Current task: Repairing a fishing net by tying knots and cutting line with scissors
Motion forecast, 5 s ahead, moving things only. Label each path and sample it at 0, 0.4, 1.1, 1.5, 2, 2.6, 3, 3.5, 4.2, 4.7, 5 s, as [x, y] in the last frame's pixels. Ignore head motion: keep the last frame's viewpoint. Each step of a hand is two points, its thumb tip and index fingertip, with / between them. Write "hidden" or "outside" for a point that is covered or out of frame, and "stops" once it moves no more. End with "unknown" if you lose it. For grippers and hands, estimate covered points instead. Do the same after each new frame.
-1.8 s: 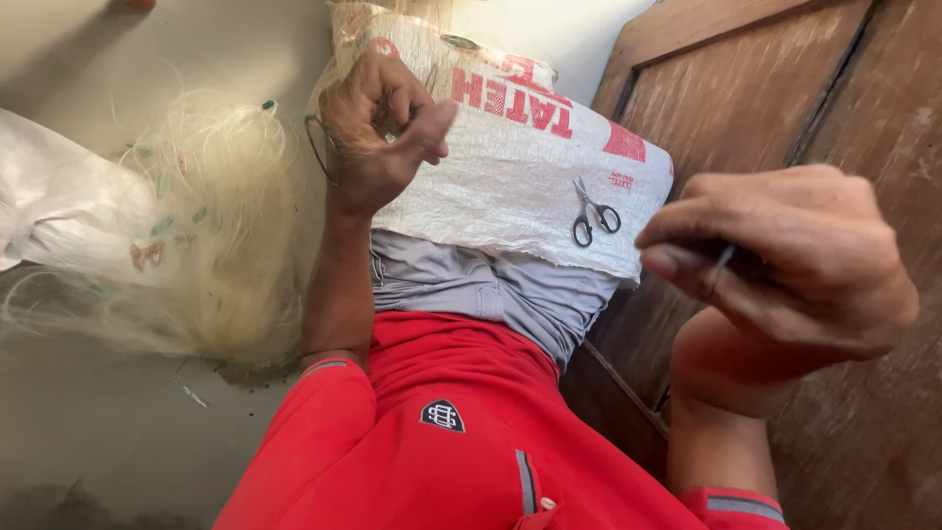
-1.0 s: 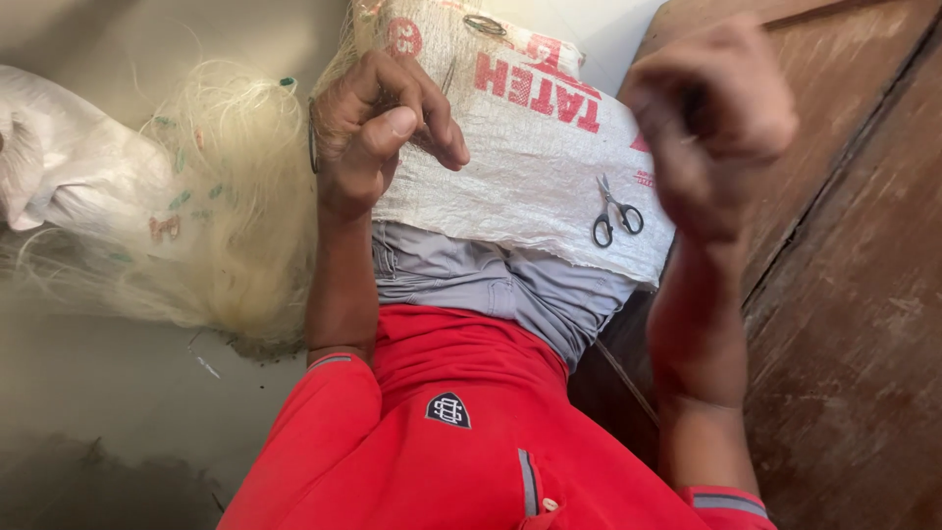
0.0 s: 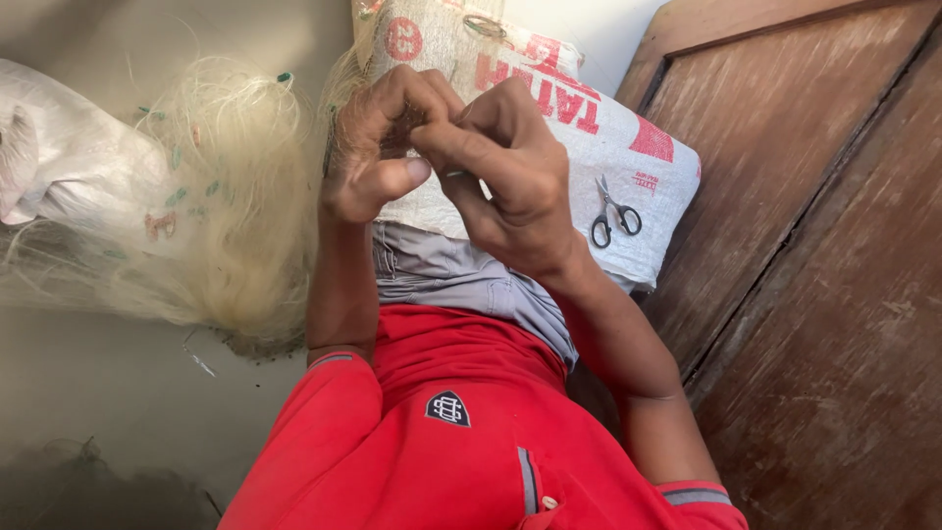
black netting needle: [459, 171] [441, 206] [558, 155] [535, 154] [533, 127] [520, 137] [500, 158] [610, 254] [711, 341] [757, 409] [756, 395]
pale nylon fishing net: [353, 106] [370, 105] [361, 108] [367, 113] [377, 112] [372, 118] [375, 121] [366, 113] stops
left hand: [415, 176]/[434, 138] [454, 156]/[445, 141] [444, 138]/[446, 133] [454, 144]/[453, 140] [464, 145]/[458, 137] [462, 149]/[461, 145] [470, 158]/[479, 144] [460, 157]/[452, 140] [462, 164]/[437, 144] [468, 160]/[446, 144] [457, 151]/[442, 150]
right hand: [443, 161]/[418, 136] [440, 154]/[432, 151] [530, 171]/[520, 124] [530, 150]/[525, 126] [544, 128]/[537, 115] [536, 133]/[528, 125] [485, 175]/[481, 130] [701, 206]/[710, 200] [689, 354]/[683, 350] [732, 413]/[722, 413] [734, 398]/[723, 396]

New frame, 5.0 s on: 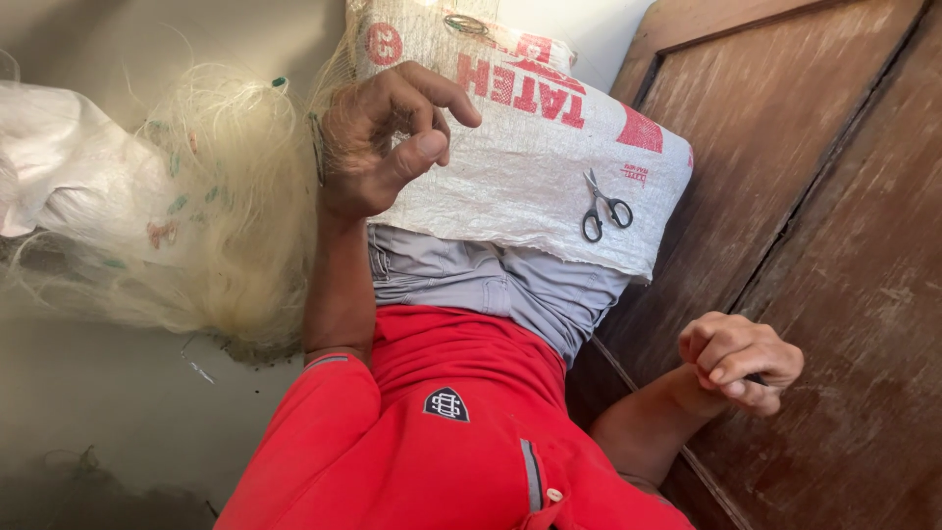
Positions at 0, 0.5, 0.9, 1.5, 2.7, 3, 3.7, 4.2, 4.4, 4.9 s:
black netting needle: [752, 378] [739, 348] [744, 315] hidden [492, 106] [488, 106] [489, 113] [484, 125] [482, 128] [462, 90]
pale nylon fishing net: [343, 109] [332, 114] [349, 127] [364, 111] [317, 79] [321, 86] [345, 94] [343, 101] [341, 102] [323, 106]
left hand: [439, 143]/[423, 142] [428, 134]/[405, 143] [441, 155]/[412, 152] [459, 146]/[439, 141] [425, 110]/[416, 64] [412, 107]/[405, 91] [420, 125]/[416, 105] [417, 138]/[417, 121] [416, 145]/[420, 127] [425, 129]/[422, 116]
right hand: [731, 383]/[719, 380] [719, 357]/[710, 351] [725, 320]/[717, 311] [494, 136]/[496, 144] [454, 111]/[456, 112] [452, 114]/[455, 114] [453, 121]/[456, 121] [457, 127]/[456, 123] [447, 133]/[463, 103] [429, 102]/[428, 97]

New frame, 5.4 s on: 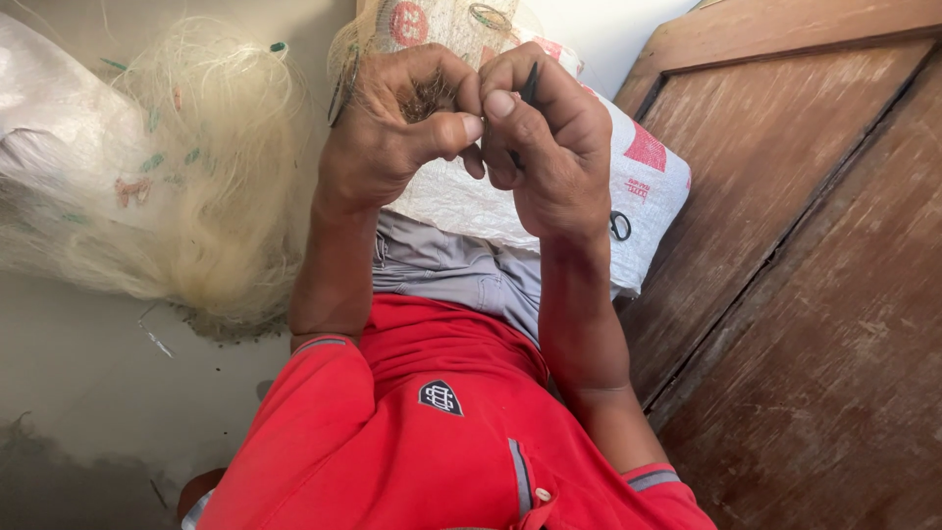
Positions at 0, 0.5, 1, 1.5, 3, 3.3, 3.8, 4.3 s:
black netting needle: [530, 88] [604, 168] [782, 277] hidden [555, 151] [567, 163] [602, 177] [636, 159]
pale nylon fishing net: [383, 85] [365, 78] [373, 84] [382, 79] [404, 92] [407, 95] stops
left hand: [471, 131]/[470, 118] [462, 113]/[453, 88] [467, 111]/[455, 91] [474, 102]/[466, 88] [505, 108]/[501, 88] [504, 110]/[498, 96] [508, 123]/[504, 105] [506, 128]/[503, 114]
right hand: [500, 100]/[493, 101] [547, 165]/[565, 132] [717, 267]/[722, 261] [898, 227]/[886, 205] [489, 134]/[516, 85] [523, 131]/[515, 127] [555, 148]/[541, 151] [587, 128]/[564, 124]

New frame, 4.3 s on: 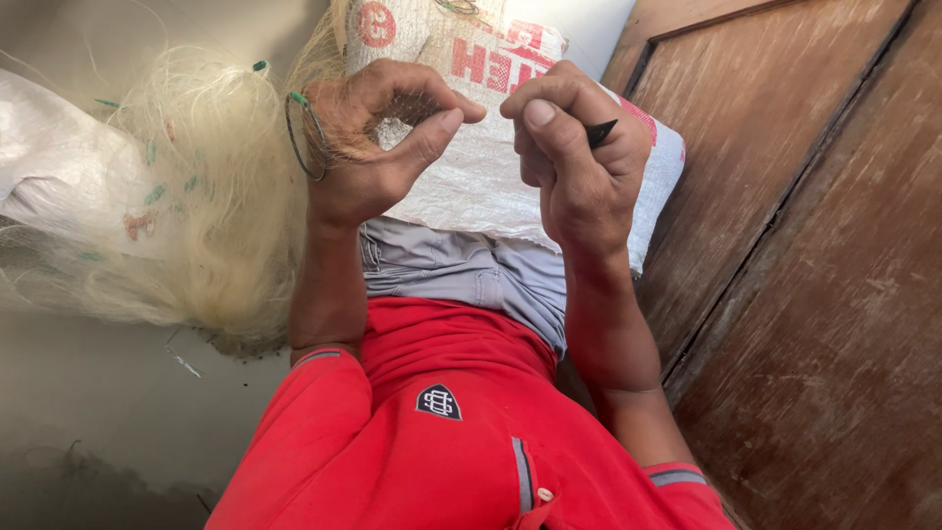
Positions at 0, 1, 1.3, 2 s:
black netting needle: [595, 134] [680, 18] [542, 55] [504, 77]
left hand: [458, 119]/[449, 106] [427, 113]/[415, 90] [444, 124]/[432, 97] [452, 126]/[446, 105]
right hand: [539, 108]/[514, 107] [674, 31]/outside [542, 34]/[512, 60] [497, 69]/[471, 78]

